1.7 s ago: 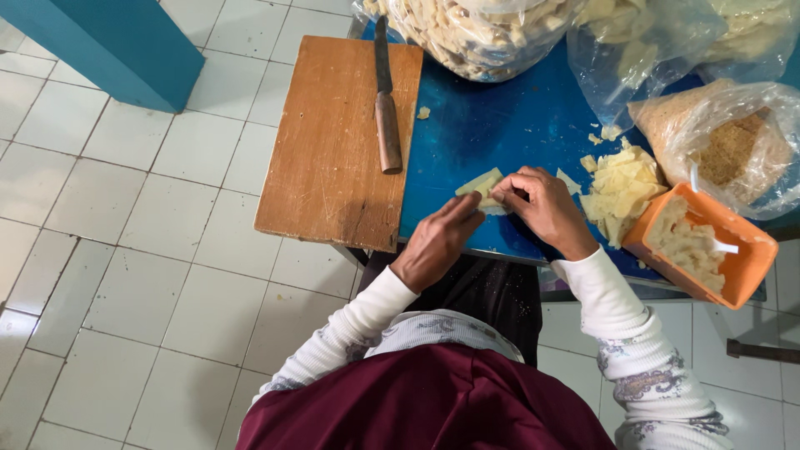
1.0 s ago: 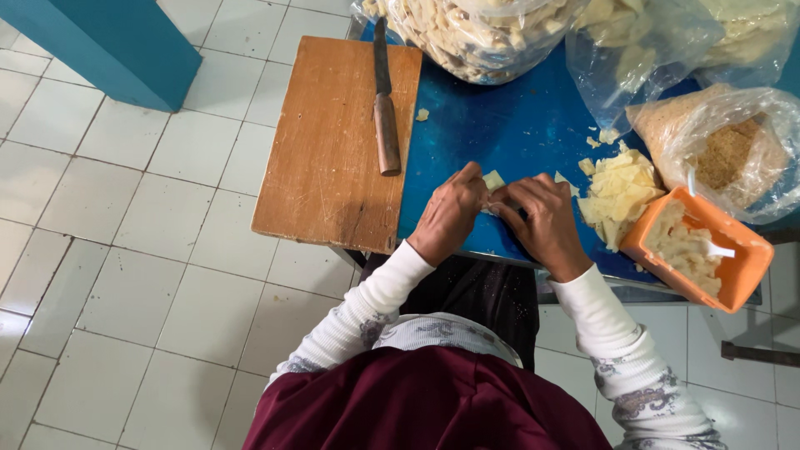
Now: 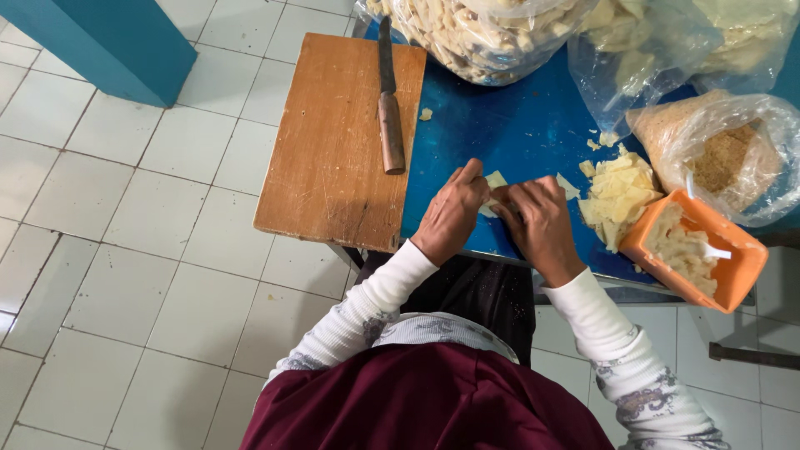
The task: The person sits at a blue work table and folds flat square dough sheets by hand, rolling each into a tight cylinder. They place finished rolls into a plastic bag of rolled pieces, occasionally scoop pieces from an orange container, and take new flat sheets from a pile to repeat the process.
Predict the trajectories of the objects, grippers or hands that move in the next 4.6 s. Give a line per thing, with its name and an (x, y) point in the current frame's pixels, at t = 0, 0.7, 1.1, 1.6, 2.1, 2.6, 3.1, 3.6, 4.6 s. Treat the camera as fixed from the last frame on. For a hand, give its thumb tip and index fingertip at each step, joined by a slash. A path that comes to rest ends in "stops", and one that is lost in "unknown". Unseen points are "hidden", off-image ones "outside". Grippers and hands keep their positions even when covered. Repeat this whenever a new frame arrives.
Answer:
small dough sheet: (494, 185) (495, 183) (485, 177) (488, 170) hidden hidden hidden hidden hidden
white plastic spoon: (690, 183) (690, 183) (690, 183) (690, 183) (690, 183) (690, 183) (690, 183) (733, 182) (732, 190)
left hand: (476, 197)/(479, 195) (473, 208)/(485, 188) (470, 232)/(483, 207) (480, 228)/(484, 208) (497, 238)/(496, 207) (494, 240)/(498, 212) (492, 239)/(496, 212) (489, 239)/(492, 213) (477, 211)/(467, 181)
right hand: (491, 204)/(496, 196) (509, 213)/(498, 193) (520, 188)/(495, 161) (501, 169)/(497, 140) outside (779, 225)/(774, 218) (711, 176)/(715, 171) (742, 199)/(746, 187) (768, 210)/(762, 216)

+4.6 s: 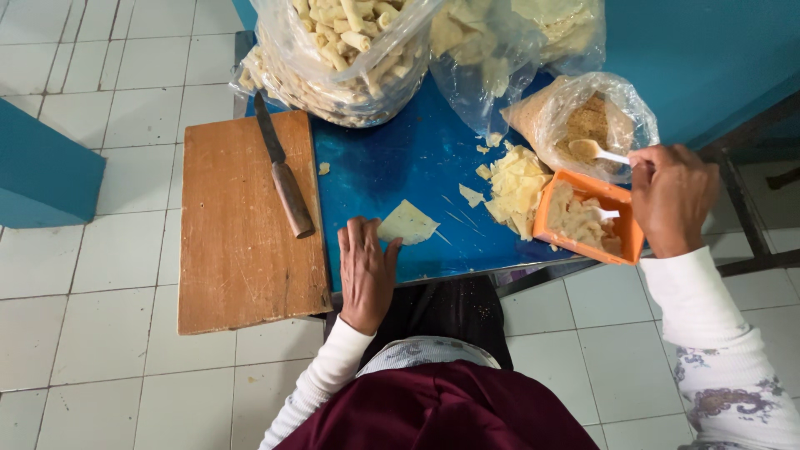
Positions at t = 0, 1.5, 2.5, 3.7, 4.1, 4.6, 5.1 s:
white plastic spoon: (605, 154) (427, 226) (595, 145) (606, 149) stops
left hand: (399, 242)/(379, 219) (388, 232)/(384, 212) (404, 243)/(395, 216) (405, 243)/(400, 227) (392, 219)/(397, 217) (398, 229)/(396, 225) (398, 235)/(394, 221)
right hand: (641, 160)/(638, 167) (455, 224)/(453, 223) (617, 153)/(615, 146) (416, 231)/(414, 224) (414, 217)/(414, 210) (410, 229)/(410, 220) (409, 224)/(412, 218)

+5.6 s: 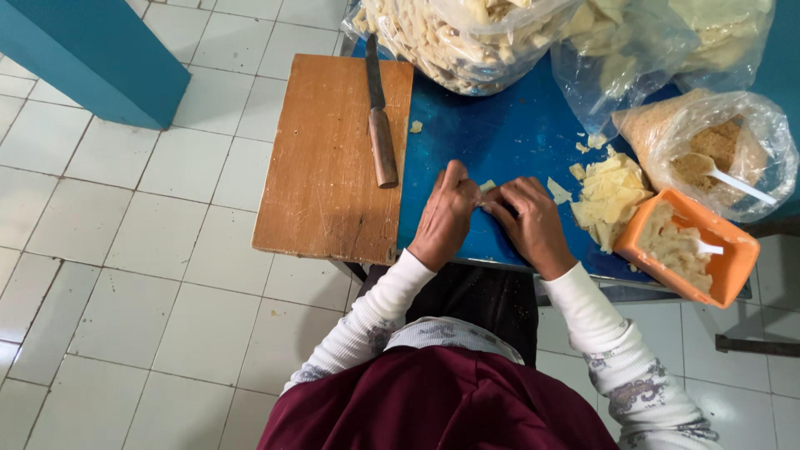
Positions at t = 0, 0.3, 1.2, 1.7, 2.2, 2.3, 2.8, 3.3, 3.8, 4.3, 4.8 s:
small dough sheet: (486, 193) (485, 194) (483, 180) (501, 131) hidden hidden hidden hidden hidden hidden hidden
small dough sheet: hidden hidden hidden hidden hidden hidden hidden hidden (637, 131) (505, 209) (491, 212)
left hand: (476, 196)/(474, 194) (477, 202)/(476, 194) (472, 183)/(473, 171) (460, 189)/(458, 162) (469, 193)/(465, 169) (470, 194)/(466, 171) (466, 191)/(464, 172) (465, 192)/(463, 170) (504, 214)/(497, 182) (481, 211)/(476, 216) (475, 208)/(476, 199)
right hand: (485, 204)/(491, 196) (489, 203)/(490, 193) (506, 193)/(491, 172) (518, 142)/(521, 114) (663, 84)/(662, 92) (623, 95)/(626, 103) (602, 66)/(607, 65) (593, 58)/(594, 52) (643, 126)/(646, 95) (519, 213)/(522, 203) (774, 216)/(777, 205)

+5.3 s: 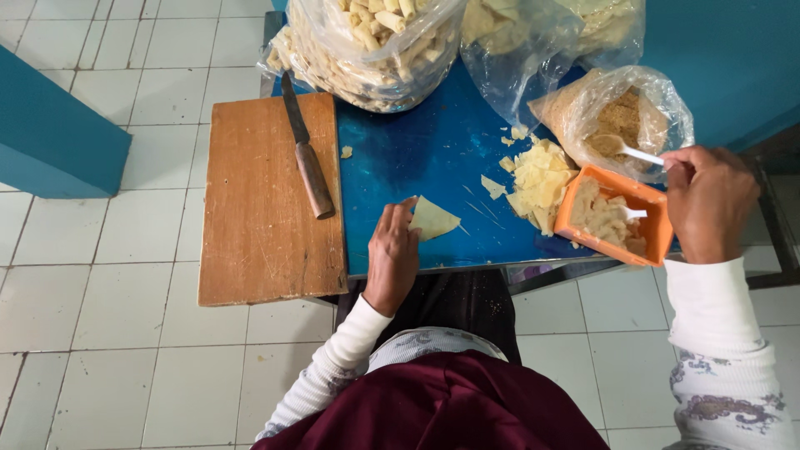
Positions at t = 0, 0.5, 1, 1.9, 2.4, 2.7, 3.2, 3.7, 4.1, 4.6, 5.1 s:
white plastic spoon: (631, 151) (643, 148) (483, 206) (561, 190) (621, 165) stops
left hand: (415, 230)/(415, 199) (407, 228)/(401, 202) (412, 237)/(397, 206) (416, 236)/(408, 210) (410, 236)/(405, 213) (411, 237)/(405, 213) (413, 239)/(405, 212) (411, 227)/(408, 204) (426, 238)/(413, 207) (422, 236)/(417, 208) (430, 244)/(422, 206)
right hand: (677, 168)/(670, 171) (687, 167)/(685, 163) (526, 212)/(521, 205) (597, 213)/(595, 213) (628, 212)/(632, 197) (584, 244)/(594, 232) (506, 241)/(491, 218) (458, 217)/(424, 203) (488, 230)/(466, 221) (460, 242)/(451, 220) (440, 233)/(437, 222)

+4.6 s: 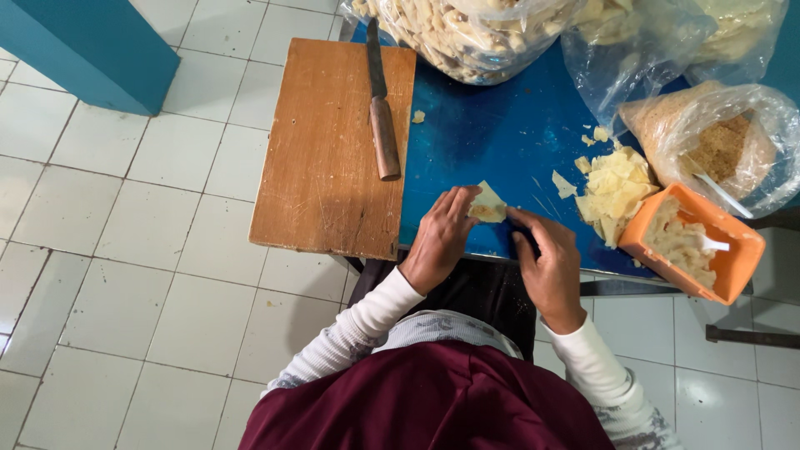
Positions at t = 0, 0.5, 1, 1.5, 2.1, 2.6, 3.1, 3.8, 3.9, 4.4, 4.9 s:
small dough sheet: (486, 205) (485, 205) (486, 198) (484, 198) (483, 195) (483, 194) (476, 183) (489, 161) (548, 73) hidden hidden
left hand: (476, 220)/(479, 190) (484, 230)/(486, 189) (475, 204)/(481, 200) (475, 215)/(476, 208) (471, 201)/(475, 196) (477, 202)/(474, 196) (469, 204)/(467, 186) stops
right hand: (514, 235)/(511, 210) (496, 221)/(496, 209) (496, 203)/(494, 197) (489, 215)/(490, 207) (487, 206)/(490, 198) (494, 211)/(488, 195) (504, 195)/(483, 165) (498, 159)/(504, 114) (562, 93)/(583, 60) outside (609, 54)/(613, 41)

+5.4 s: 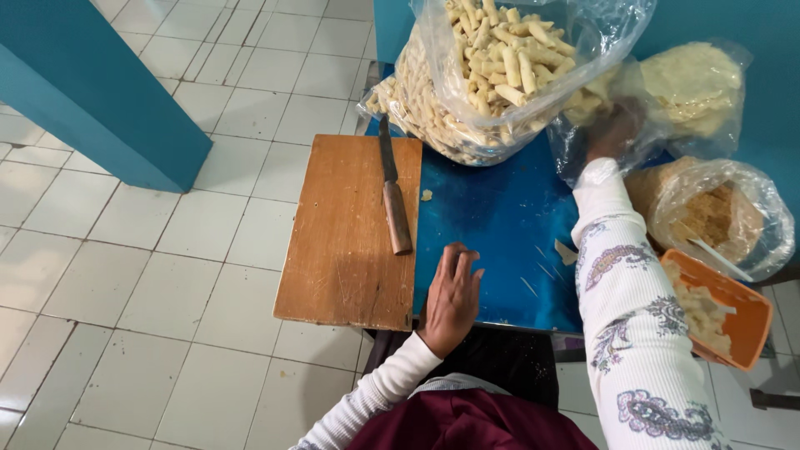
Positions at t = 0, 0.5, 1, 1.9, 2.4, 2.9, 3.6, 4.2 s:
stack of dough sheets: hidden hidden (618, 132) (505, 251) (502, 261) (501, 252) (500, 264) (495, 266)
left hand: (479, 270)/(475, 254) (479, 271)/(475, 255) (479, 271)/(475, 253) (488, 254)/(488, 258) (479, 243)/(496, 250) (481, 250)/(485, 255) (495, 266)/(483, 258) (486, 263)/(483, 253)
right hand: (602, 81)/(612, 75) (632, 93)/(635, 87) (647, 124)/(658, 112) (561, 255)/(565, 237) (519, 263)/(520, 235) (498, 267)/(506, 251) (509, 260)/(502, 255) (507, 265)/(501, 260)

